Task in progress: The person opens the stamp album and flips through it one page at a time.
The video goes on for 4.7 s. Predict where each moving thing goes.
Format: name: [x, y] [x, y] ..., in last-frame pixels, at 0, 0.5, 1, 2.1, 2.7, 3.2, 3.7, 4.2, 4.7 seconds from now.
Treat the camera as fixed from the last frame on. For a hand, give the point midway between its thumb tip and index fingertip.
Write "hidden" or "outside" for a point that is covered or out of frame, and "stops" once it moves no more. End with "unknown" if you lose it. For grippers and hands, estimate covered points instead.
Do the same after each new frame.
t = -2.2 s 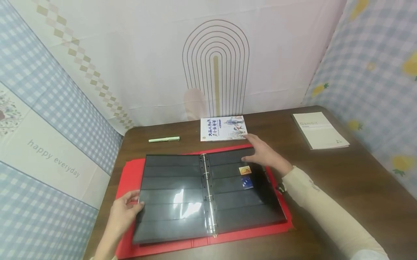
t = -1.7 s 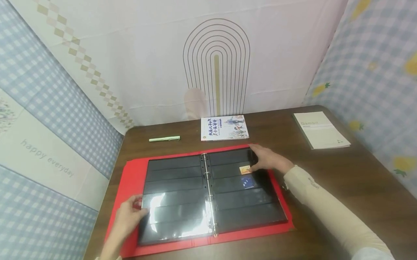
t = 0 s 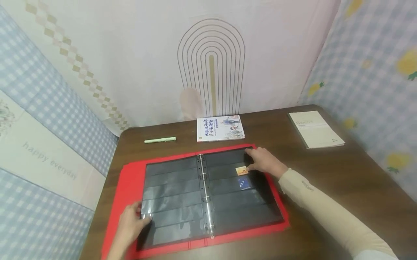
black album page with orange and dark blue stamps: [242, 188] [242, 189] [241, 188] [242, 186] [242, 186] [241, 183] [237, 179] [231, 175] [220, 174]
left hand: [148, 210] [148, 210] [148, 210] [148, 209] [148, 209] [147, 208] [148, 208] [151, 196] [160, 180]
right hand: [247, 160] [247, 162] [247, 163] [258, 152] [261, 164] [259, 158] [253, 152] [240, 146] [226, 143]

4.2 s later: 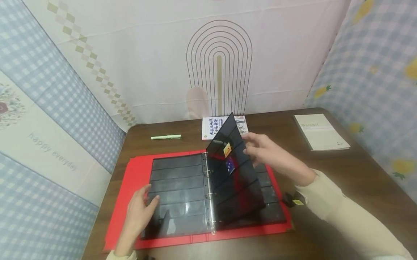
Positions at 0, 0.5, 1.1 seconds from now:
black album page with orange and dark blue stamps: [234, 172] [224, 170] hidden
left hand: [156, 190] [166, 174] unknown
right hand: [244, 144] [230, 141] unknown

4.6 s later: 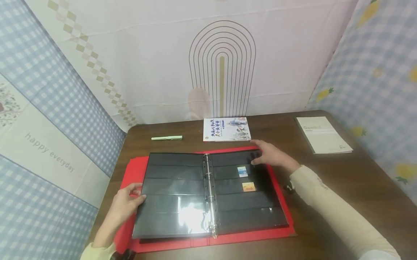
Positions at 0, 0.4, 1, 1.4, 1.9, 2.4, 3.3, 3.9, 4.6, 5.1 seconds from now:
black album page with light blue and orange stamps: [246, 190] [246, 190] [246, 190] [246, 190] [246, 189] [247, 187] [248, 185] [246, 181] [243, 177] [237, 174]
left hand: [146, 191] [146, 195] [151, 200] [153, 201] [153, 202] [153, 202] [153, 202] [153, 201] [153, 202] [152, 195]
right hand: [252, 151] [253, 159] [254, 162] [254, 163] [254, 163] [256, 155] [268, 161] [266, 159] [259, 153] [247, 146]

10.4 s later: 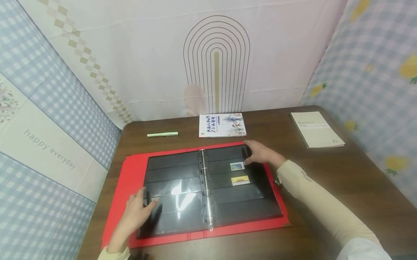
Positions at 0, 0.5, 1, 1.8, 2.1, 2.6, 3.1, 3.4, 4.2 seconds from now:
left hand: [153, 193] [158, 191] [181, 190] [189, 198] stops
right hand: [245, 152] [245, 155] [245, 156] [244, 159] [245, 158] [246, 158] [248, 156] [253, 151] [262, 160]

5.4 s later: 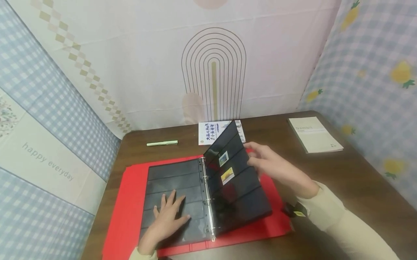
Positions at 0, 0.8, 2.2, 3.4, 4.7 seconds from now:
black album page with teal and yellow stamps: [232, 178] [220, 178] [189, 187] [172, 195] hidden
left hand: [189, 206] [184, 191] [184, 162] [148, 184] unknown
right hand: [246, 154] [218, 149] [179, 158] [219, 153] unknown

